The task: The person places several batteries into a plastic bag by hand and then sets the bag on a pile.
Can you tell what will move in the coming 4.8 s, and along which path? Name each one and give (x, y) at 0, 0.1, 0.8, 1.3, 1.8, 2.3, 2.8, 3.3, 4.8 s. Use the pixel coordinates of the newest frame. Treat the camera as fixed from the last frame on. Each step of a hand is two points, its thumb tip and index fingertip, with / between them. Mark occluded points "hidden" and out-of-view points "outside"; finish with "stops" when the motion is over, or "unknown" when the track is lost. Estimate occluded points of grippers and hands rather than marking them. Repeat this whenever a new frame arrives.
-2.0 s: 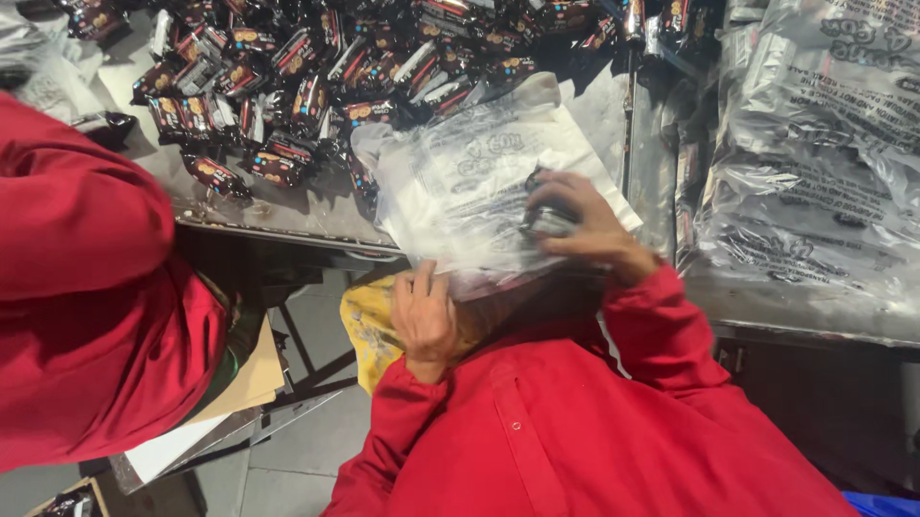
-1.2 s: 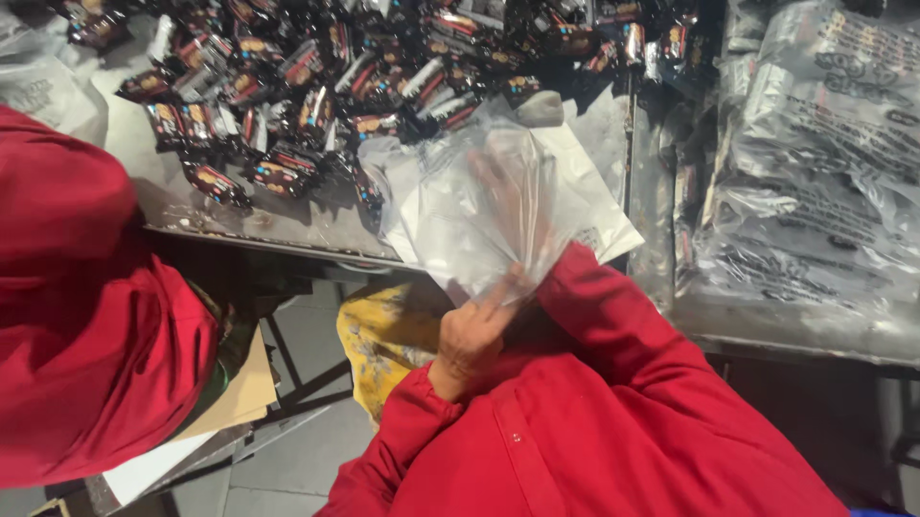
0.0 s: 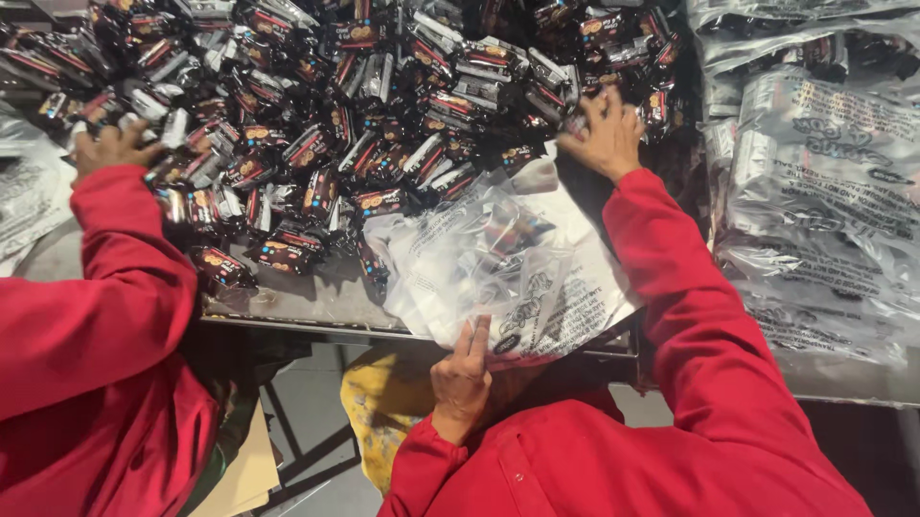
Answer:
clear printed plastic bag: (496, 273) (497, 273) (470, 258) (460, 261) (473, 264) (478, 263) (488, 266) (493, 276) (498, 277)
bunch of dark wrapped packets: (510, 230) (511, 232) hidden hidden (482, 215) (481, 208) (496, 207) (498, 222) (504, 220)
bunch of dark wrapped packets: (592, 115) (590, 143) (502, 312) (436, 283) (427, 268) (423, 263) (424, 268) (430, 281) (438, 281)
bunch of dark wrapped packets: hidden hidden hidden hidden (556, 114) (566, 137) (656, 248) (560, 309) (508, 286)
bunch of dark wrapped packets: hidden hidden hidden hidden hidden hidden (577, 146) (577, 146) (586, 171)
left hand: (475, 358)/(484, 315) (474, 357)/(484, 313) (477, 347)/(489, 295) (488, 356)/(503, 323) (464, 352)/(476, 314) (463, 353)/(472, 314) (483, 358)/(492, 324) (498, 380)/(513, 337) (484, 375)/(498, 339)
right hand: (560, 147)/(576, 110) (565, 174)/(573, 138) (514, 341)/(474, 296) (436, 306)/(416, 266) (530, 141)/(540, 109) (536, 161)/(544, 130) (652, 259)/(655, 206) (554, 341)/(548, 281) (561, 197)/(584, 135)

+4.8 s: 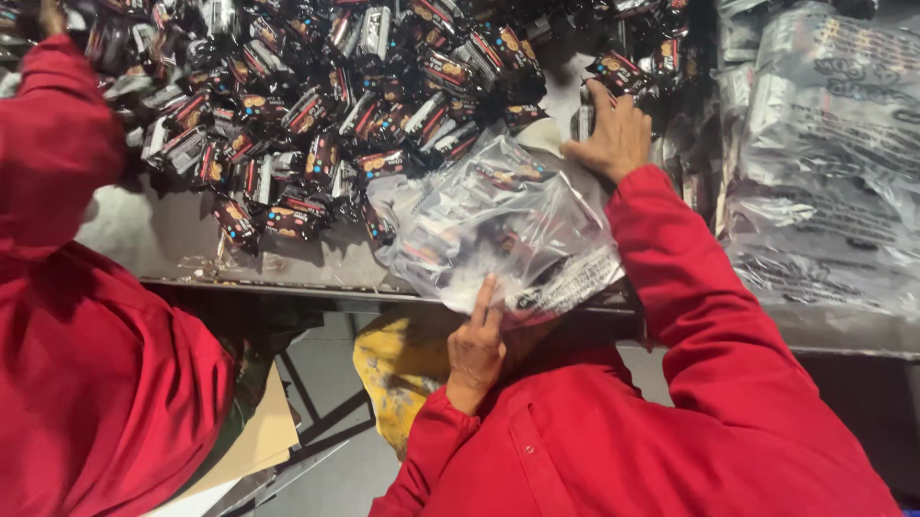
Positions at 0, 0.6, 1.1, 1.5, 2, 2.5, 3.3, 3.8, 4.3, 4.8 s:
clear printed plastic bag: (500, 233) (492, 223) (473, 220) (487, 218) (494, 217) (499, 250) (863, 107) (872, 96) stops
bunch of dark wrapped packets: (506, 172) (497, 171) (499, 162) (492, 156) (498, 154) hidden hidden hidden hidden hidden
bunch of dark wrapped packets: (592, 115) (544, 289) (545, 264) (579, 261) (496, 287) hidden hidden hidden hidden hidden
bunch of dark wrapped packets: hidden hidden hidden hidden hidden hidden hidden (612, 78) (489, 82) (593, 106)
left hand: (486, 331)/(499, 295) (500, 312)/(495, 262) (501, 300)/(506, 255) (502, 292)/(512, 254) (518, 330)/(526, 288) (564, 357)/(577, 335) (524, 334)/(530, 309) (517, 313)/(513, 303) (540, 301)/(503, 298) (543, 316)/(511, 296)
right hand: (567, 147)/(593, 79) (536, 318)/(505, 263) (517, 288)/(496, 243) (586, 275)/(580, 229) (495, 295)/(477, 264) (554, 270)/(513, 291) (860, 113)/(846, 61) (607, 108)/(610, 67) (499, 55)/(508, 26) (611, 127)/(623, 79)

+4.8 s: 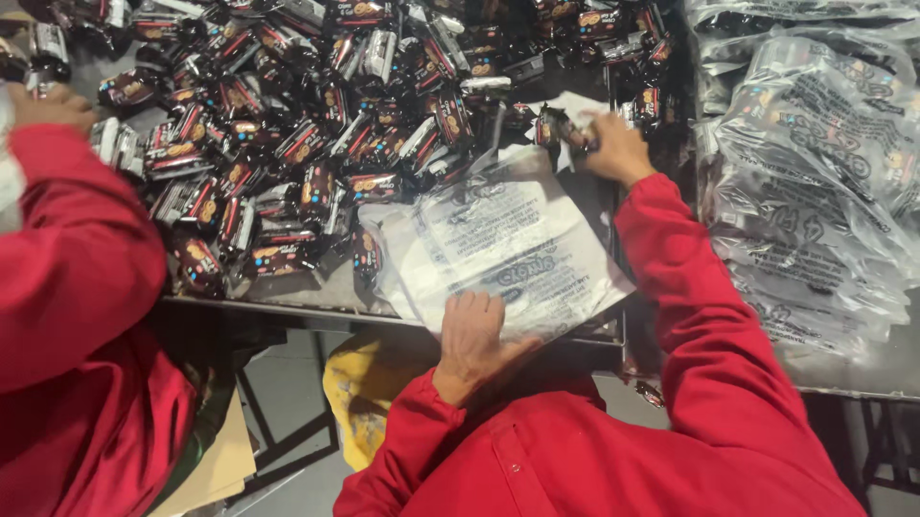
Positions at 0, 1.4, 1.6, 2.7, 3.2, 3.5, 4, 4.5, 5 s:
clear printed plastic bag: (503, 251) (484, 257) (489, 245) (482, 253) (503, 247) (504, 239) (482, 227) (467, 225) (461, 227)
bunch of dark wrapped packets: (568, 134) (562, 254) (541, 356) (523, 232) (545, 235) (545, 225) (507, 209) (507, 209) (483, 204)
bunch of dark wrapped packets: hidden hidden hidden hidden (505, 94) (540, 150) (601, 249) (496, 263) (448, 231)
left hand: (532, 337)/(501, 318) (472, 337)/(469, 304) (483, 340)/(476, 290) (480, 350)/(477, 301) (478, 329)/(481, 289) (483, 314)/(482, 277) (467, 314)/(462, 264) (488, 324)/(501, 280) (499, 334)/(517, 286)
right hand: (585, 154)/(596, 110) (559, 311)/(540, 263) (581, 401)/(538, 376) (515, 311)/(491, 286) (503, 123)/(474, 63) unknown

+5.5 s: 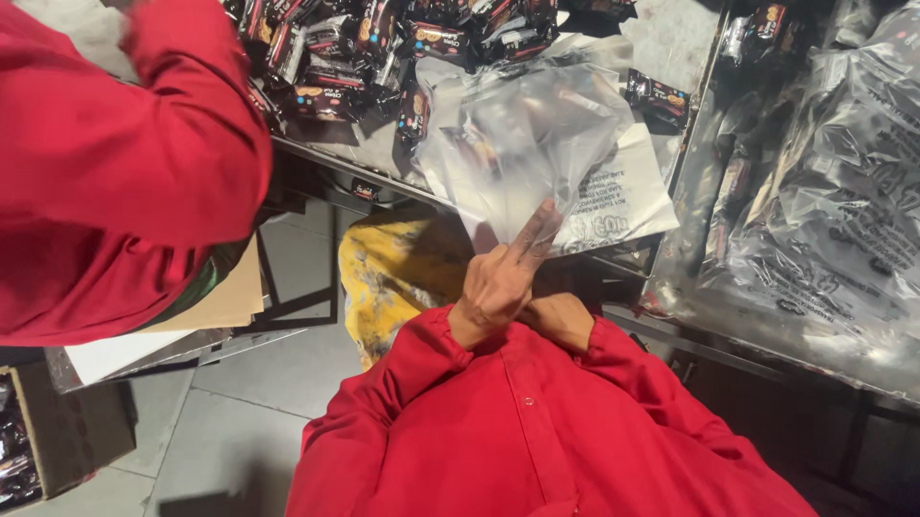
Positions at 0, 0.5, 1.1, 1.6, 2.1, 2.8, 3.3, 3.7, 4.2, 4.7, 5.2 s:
clear printed plastic bag: (532, 151) (529, 147) (543, 156) (538, 135) (556, 159) (556, 159) (551, 160) (570, 146) (567, 153) (566, 156) (533, 158)
bunch of dark wrapped packets: (553, 112) hidden hidden hidden (591, 112) (588, 123) (588, 119) (623, 93) hidden hidden hidden
dark wrapped packet: (657, 98) (657, 98) (657, 98) (657, 98) (691, 105) hidden hidden hidden hidden hidden hidden
bunch of dark wrapped packets: (482, 144) (495, 140) (503, 173) (477, 129) (472, 152) (469, 157) (480, 152) (500, 131) hidden hidden hidden
bunch of dark wrapped packets: hidden hidden hidden hidden hidden (765, 39) (757, 54) (750, 85) (618, 218) (592, 217) (561, 228)
left hand: (528, 260)/(555, 213) (532, 259)/(565, 210) (527, 269)/(569, 229) (504, 247)/(529, 203) (489, 254)/(508, 201) (485, 263)/(506, 216) (486, 254)/(512, 208) (506, 239)/(536, 186) (531, 257)/(569, 195) (529, 267)/(564, 235) (495, 265)/(525, 210)
right hand: (514, 318)/(516, 309) (541, 235)/(533, 193) (504, 206)/(503, 158) (471, 187)/(475, 124) (675, 116)/(669, 63) (717, 80)/(758, 22) (729, 105)/(729, 62) (722, 116)/(755, 65) (630, 203)/(616, 164) (552, 208)/(570, 184) (569, 124)/(566, 100)

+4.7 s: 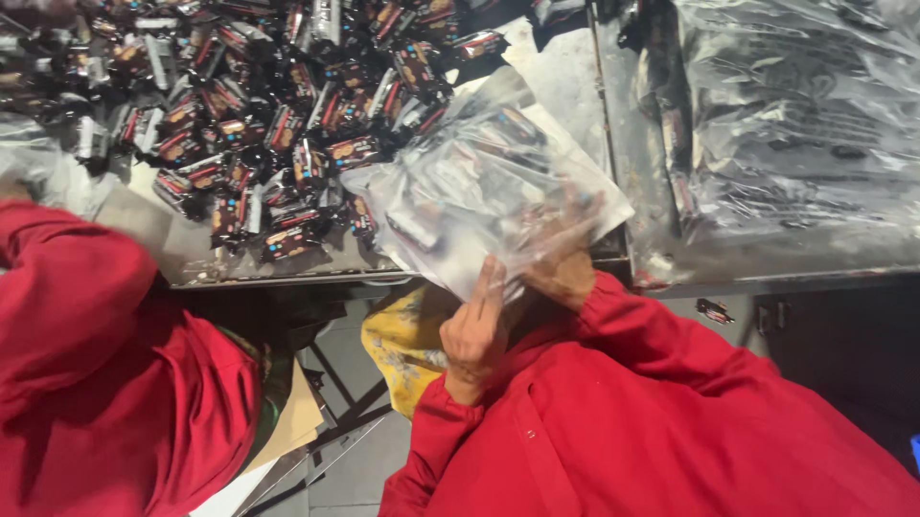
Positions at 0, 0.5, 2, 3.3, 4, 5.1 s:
clear printed plastic bag: (482, 194) (465, 207) (478, 193) (489, 198) (488, 194) (824, 4)
bunch of dark wrapped packets: (539, 230) (515, 252) (528, 228) hidden hidden hidden
bunch of dark wrapped packets: hidden hidden (506, 34) (494, 267) hidden hidden
left hand: (488, 301)/(499, 263) (474, 308)/(474, 252) (473, 305)/(474, 245) (522, 305)/(525, 268) (528, 303)/(521, 267) (551, 333)/(566, 313)
right hand: (501, 238)/(507, 211) (473, 167)/(460, 151) (502, 67)/(498, 31) (518, 265)/(481, 236) (563, 244)/(520, 264) outside

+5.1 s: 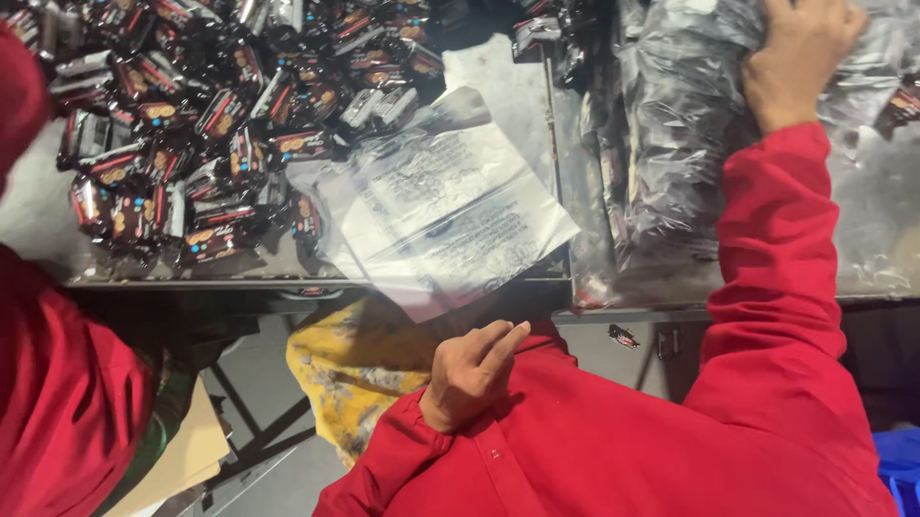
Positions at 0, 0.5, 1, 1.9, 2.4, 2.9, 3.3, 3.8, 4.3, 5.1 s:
clear printed plastic bag: (747, 57) (682, 102) stops
clear printed plastic bag: (446, 208) (415, 220) (431, 201) (414, 213) (444, 216) (412, 215) (402, 214) (382, 201) (393, 213) (365, 217)
bunch of dark wrapped packets: hidden hidden hidden (450, 51) (507, 115) (463, 170) (478, 152) (427, 205) (492, 134) (444, 235)
left hand: (508, 343)/(524, 323) (459, 282)/(463, 266) (439, 257)/(423, 249) (433, 253)/(412, 215) (408, 168)/(367, 143) (393, 145)/(350, 152) (368, 141)/(317, 122) (412, 312)/(407, 276) (428, 310)/(425, 285) (443, 307)/(429, 303)
right hand: (787, 44)/(777, 2) (482, 181)/(458, 164) (314, 235)/(262, 235) (433, 72)/(442, 32) (492, 129)/(506, 115) (454, 195)/(472, 167) (467, 175)/(490, 153) (422, 235)/(414, 185) (474, 157)/(482, 116) (437, 186)/(430, 159)

